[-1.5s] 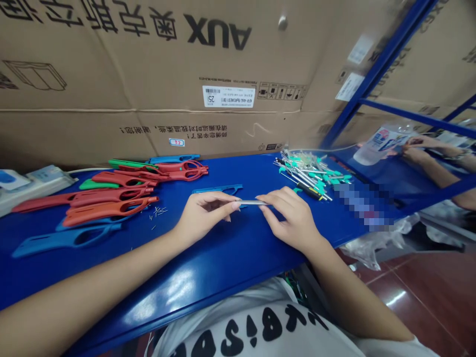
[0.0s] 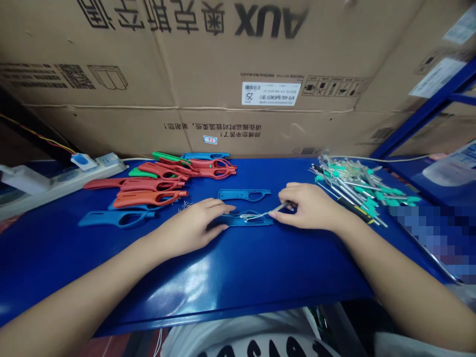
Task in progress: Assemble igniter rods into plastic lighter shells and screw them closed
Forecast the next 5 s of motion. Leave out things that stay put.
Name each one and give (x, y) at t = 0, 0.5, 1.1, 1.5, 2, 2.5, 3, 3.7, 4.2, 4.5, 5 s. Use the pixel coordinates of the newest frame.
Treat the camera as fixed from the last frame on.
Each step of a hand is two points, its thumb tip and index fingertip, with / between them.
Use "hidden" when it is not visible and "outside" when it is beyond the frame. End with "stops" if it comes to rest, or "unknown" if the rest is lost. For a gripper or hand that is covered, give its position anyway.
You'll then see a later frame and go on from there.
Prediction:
metal igniter rod with green collar: (284, 205) (279, 207) (280, 211) (278, 203) (273, 200) (274, 213) (274, 214) stops
left hand: (226, 224)/(238, 212) (226, 225)/(243, 210) (229, 226)/(243, 206) (236, 226)/(245, 208) (234, 226)/(244, 206) (234, 228)/(246, 215) (234, 227)/(244, 218) stops
right hand: (271, 214)/(292, 211) (272, 214)/(282, 213) (274, 219)/(287, 220) (272, 209)/(280, 209) (268, 205)/(276, 205) (270, 221)/(277, 219) (268, 222)/(280, 220) (270, 214)/(273, 218) (270, 217)/(282, 222) (269, 215)/(281, 218) (268, 217)/(284, 213)

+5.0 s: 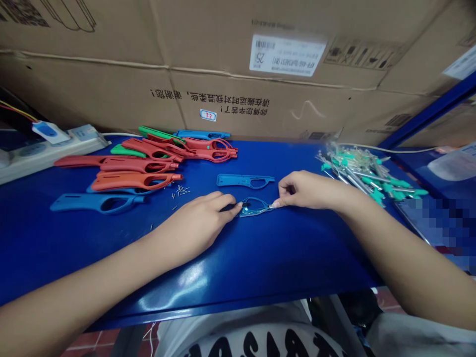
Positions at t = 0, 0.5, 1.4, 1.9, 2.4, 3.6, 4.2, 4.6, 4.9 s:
metal igniter rod with green collar: (277, 205) (275, 208) hidden hidden hidden (295, 207) stops
green plastic trigger: hidden hidden hidden hidden hidden hidden (295, 182) (295, 185) (286, 187)
left hand: (231, 217)/(245, 209) (231, 218)/(246, 207) (234, 220)/(252, 204) (233, 222)/(251, 214) (233, 223)/(248, 218) (232, 226)/(252, 216) (234, 227)/(254, 219) stops
right hand: (271, 206)/(289, 203) (271, 209)/(288, 207) (257, 207)/(260, 209) (257, 205)/(261, 209) (265, 212)/(269, 215) (334, 161)/(345, 163) (289, 186)/(293, 183) (299, 191)/(294, 185) (292, 186)/(289, 186)

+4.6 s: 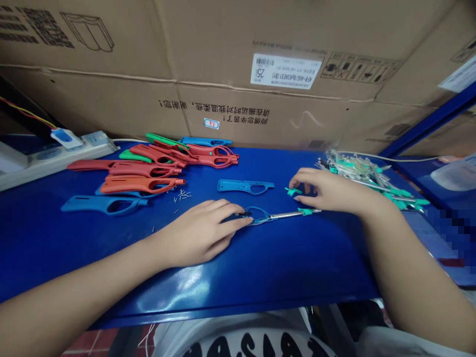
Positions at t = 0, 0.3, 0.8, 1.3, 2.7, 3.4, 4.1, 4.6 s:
blue lighter shell half with internals: (251, 215) (251, 215) (251, 215) (251, 215) (243, 221) (237, 223) stops
green plastic trigger: (294, 191) (285, 193) (287, 198) (285, 197) (250, 216) (247, 218) stops
left hand: (233, 232)/(255, 222) (233, 233)/(253, 223) (233, 233)/(253, 224) (233, 233)/(253, 224) (237, 230)/(244, 215) (238, 232)/(244, 219) stops
right hand: (297, 198)/(293, 191) (291, 193)/(288, 193) (288, 194)/(286, 196) (282, 198)/(287, 199) (261, 217)/(260, 221) (260, 221)/(262, 226) (261, 224)/(263, 228) (254, 222)/(251, 211)

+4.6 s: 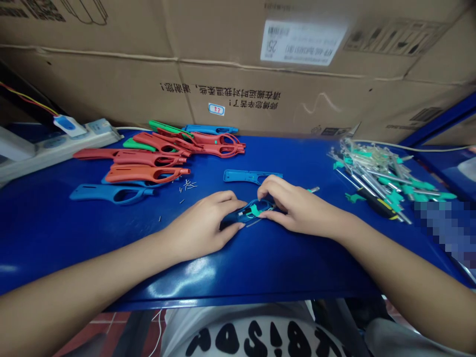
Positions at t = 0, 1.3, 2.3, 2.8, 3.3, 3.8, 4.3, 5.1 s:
blue lighter shell half with internals: (244, 214) (251, 217) (255, 212) stops
small clear plastic valve piece: hidden hidden hidden hidden hidden (295, 154) (239, 187) (242, 196)
left hand: (242, 224)/(252, 212) (246, 218)/(248, 219) (240, 220)/(248, 206) (241, 217)/(248, 206) (239, 216)/(250, 207) (251, 219)/(260, 193) (244, 194)/(250, 191) (245, 197)/(253, 193)
right hand: (262, 214)/(258, 202) (254, 217)/(260, 217) (348, 150)/(341, 129) (377, 148)/(373, 144) (361, 162)/(362, 157) (291, 167)/(297, 164) (252, 217)/(249, 210) (261, 194)/(267, 195)

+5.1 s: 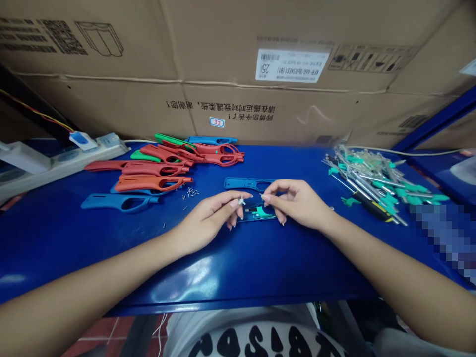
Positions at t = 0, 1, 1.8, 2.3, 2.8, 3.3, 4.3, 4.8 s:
small clear plastic valve piece: (242, 201) (250, 212) stops
left hand: (244, 202)/(252, 198) (250, 213)/(258, 211) (251, 216)/(260, 212) (252, 215)/(260, 212) (251, 213)/(256, 207) (249, 213)/(255, 213) (252, 217)/(255, 226) (253, 214)/(258, 215)
right hand: (259, 199)/(265, 201) (256, 211)/(259, 211) (255, 212)/(260, 213) (254, 213)/(259, 214) (255, 212)/(259, 212) (257, 207)/(260, 208) (254, 214)/(259, 215) (256, 208)/(262, 211)

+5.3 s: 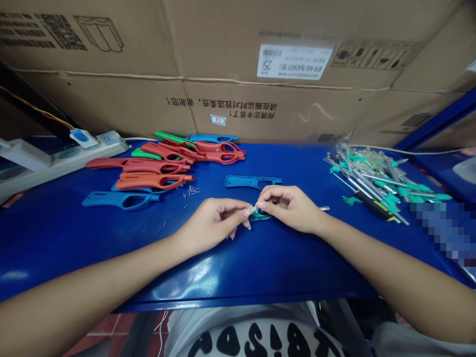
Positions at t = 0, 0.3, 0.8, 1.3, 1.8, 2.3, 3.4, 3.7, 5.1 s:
small clear plastic valve piece: (252, 209) (252, 210) (252, 209) (252, 208) (253, 209) (245, 215) (242, 214) (241, 214) (239, 216)
left hand: (255, 213)/(259, 214) (254, 213)/(259, 218) (253, 213)/(259, 213) (252, 212)/(257, 214) (254, 214)/(258, 220) (242, 214)/(245, 215) (239, 215)/(242, 215) (236, 217)/(237, 215) (233, 215)/(234, 217)
right hand: (256, 206)/(260, 210) (255, 207)/(259, 211) (259, 192)/(261, 212) (256, 201)/(261, 211) (256, 206)/(259, 212) (262, 189)/(259, 200) (262, 190)/(259, 200) (261, 191)/(258, 201) (260, 225)/(243, 221)

